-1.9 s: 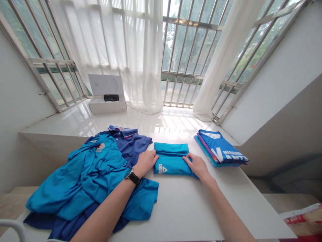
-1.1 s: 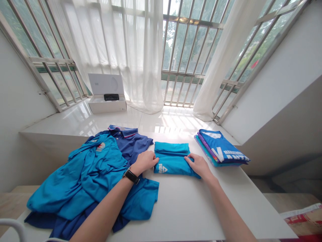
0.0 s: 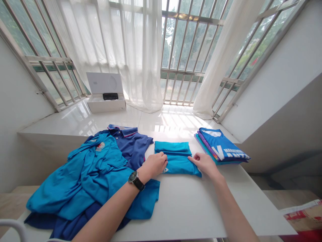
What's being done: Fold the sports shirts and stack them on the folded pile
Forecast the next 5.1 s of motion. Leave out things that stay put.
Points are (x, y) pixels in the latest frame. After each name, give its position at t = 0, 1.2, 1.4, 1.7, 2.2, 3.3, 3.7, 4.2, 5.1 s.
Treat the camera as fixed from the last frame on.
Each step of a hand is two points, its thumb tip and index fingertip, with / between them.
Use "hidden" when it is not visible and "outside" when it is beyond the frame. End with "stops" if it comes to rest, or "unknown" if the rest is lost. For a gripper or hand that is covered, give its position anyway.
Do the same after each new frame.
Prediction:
left hand: (167, 161)/(165, 162) (163, 155)/(161, 161) (162, 157)/(159, 162) (161, 157)/(158, 156) (160, 157)/(160, 148) (158, 158)/(164, 153) (160, 155)/(164, 155) (161, 155)/(164, 154) (161, 158)/(165, 157)
right hand: (189, 157)/(194, 162) (188, 157)/(191, 164) (188, 159)/(190, 164) (188, 160)/(192, 161) (182, 160)/(180, 162) (181, 159)/(181, 157) (181, 156)/(181, 155) (180, 157)/(180, 153) (186, 156)/(183, 154)

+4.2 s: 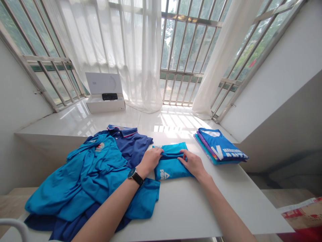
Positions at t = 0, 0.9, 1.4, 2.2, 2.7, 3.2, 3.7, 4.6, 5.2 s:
left hand: (161, 155)/(163, 154) (161, 159)/(164, 157) (160, 161)/(163, 160) (167, 166)/(163, 159) (167, 165)/(162, 159) (165, 160)/(167, 162) (165, 160)/(166, 162) (164, 161)/(165, 160) (167, 162)/(165, 161)
right hand: (180, 157)/(179, 153) (186, 156)/(183, 154) (188, 159)/(183, 158) (187, 162)/(183, 161) (186, 162)/(183, 164) (186, 162)/(184, 165) (177, 164)/(176, 165) (186, 153)/(187, 156) (185, 163)/(186, 164)

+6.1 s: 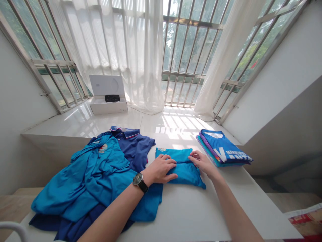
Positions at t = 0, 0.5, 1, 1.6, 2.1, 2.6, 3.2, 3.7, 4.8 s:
left hand: (178, 178)/(178, 169) (177, 177)/(178, 170) (177, 177)/(177, 169) (177, 176)/(177, 170) (166, 162)/(166, 161) (165, 162)/(166, 160) (164, 162)/(159, 162) (165, 164)/(161, 163) (168, 166)/(168, 166)
right hand: (187, 156)/(190, 157) (188, 155)/(191, 155) (188, 155)/(190, 156) (187, 157)/(190, 159) (187, 159)/(190, 160) (188, 162)/(189, 163) (182, 168)/(181, 167) (181, 168)/(180, 163) (180, 166)/(179, 165)

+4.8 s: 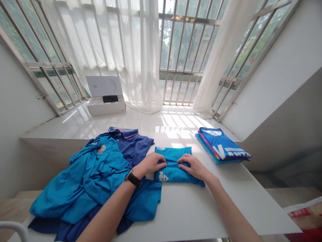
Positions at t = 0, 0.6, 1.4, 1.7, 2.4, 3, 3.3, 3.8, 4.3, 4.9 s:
left hand: (167, 165)/(166, 165) (162, 161)/(158, 162) (164, 161)/(165, 161) (165, 160)/(165, 163) (169, 165)/(171, 166) (170, 167)/(173, 167) (175, 176)/(177, 169) (179, 189)/(177, 172) (179, 190)/(180, 166) (180, 182)/(178, 167)
right hand: (179, 165)/(178, 164) (179, 161)/(181, 165) (180, 162)/(182, 164) (179, 162)/(177, 162) (187, 157)/(185, 158) (183, 159)/(182, 162) (183, 157)/(182, 158) (182, 157)/(182, 159) (180, 159)/(180, 152) (180, 158)/(180, 153)

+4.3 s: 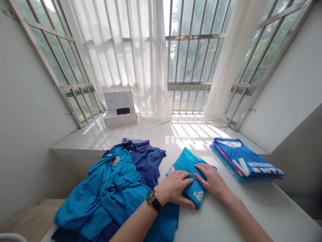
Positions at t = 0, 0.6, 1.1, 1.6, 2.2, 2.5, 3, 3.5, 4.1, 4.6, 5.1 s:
left hand: (198, 212)/(196, 182) (197, 202)/(194, 183) (198, 206)/(194, 182) (198, 207)/(195, 181) (198, 207)/(195, 181) (198, 207)/(195, 181) (198, 207)/(194, 181) (198, 207)/(195, 181) (199, 207)/(195, 181) (198, 206)/(195, 181) (198, 202)/(195, 181)

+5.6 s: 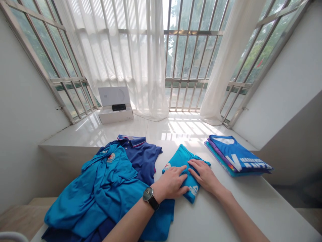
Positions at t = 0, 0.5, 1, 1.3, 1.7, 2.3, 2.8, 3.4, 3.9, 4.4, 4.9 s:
folded teal sports shirt: (186, 170) (186, 170) (186, 171) (186, 171) (186, 170) (186, 175) (186, 175) (186, 177) (183, 166) (181, 171) (181, 173)
left hand: (190, 190)/(189, 178) (188, 187)/(185, 184) (179, 184)/(181, 184) (183, 182)/(182, 182) (198, 197)/(189, 178) (182, 193)/(187, 178) (181, 180)/(187, 176) (176, 179)/(183, 171) (178, 167)/(180, 163) (176, 162)/(179, 160) (174, 166)/(175, 162)
right hand: (189, 169)/(187, 163) (188, 170)/(184, 166) (189, 171)/(185, 167) (188, 171)/(184, 169) (189, 170)/(185, 167) (188, 174)/(187, 174) (189, 171)/(188, 174) (204, 158)/(198, 156) (223, 158)/(193, 158) (193, 163)/(185, 158) (188, 169)/(186, 164)

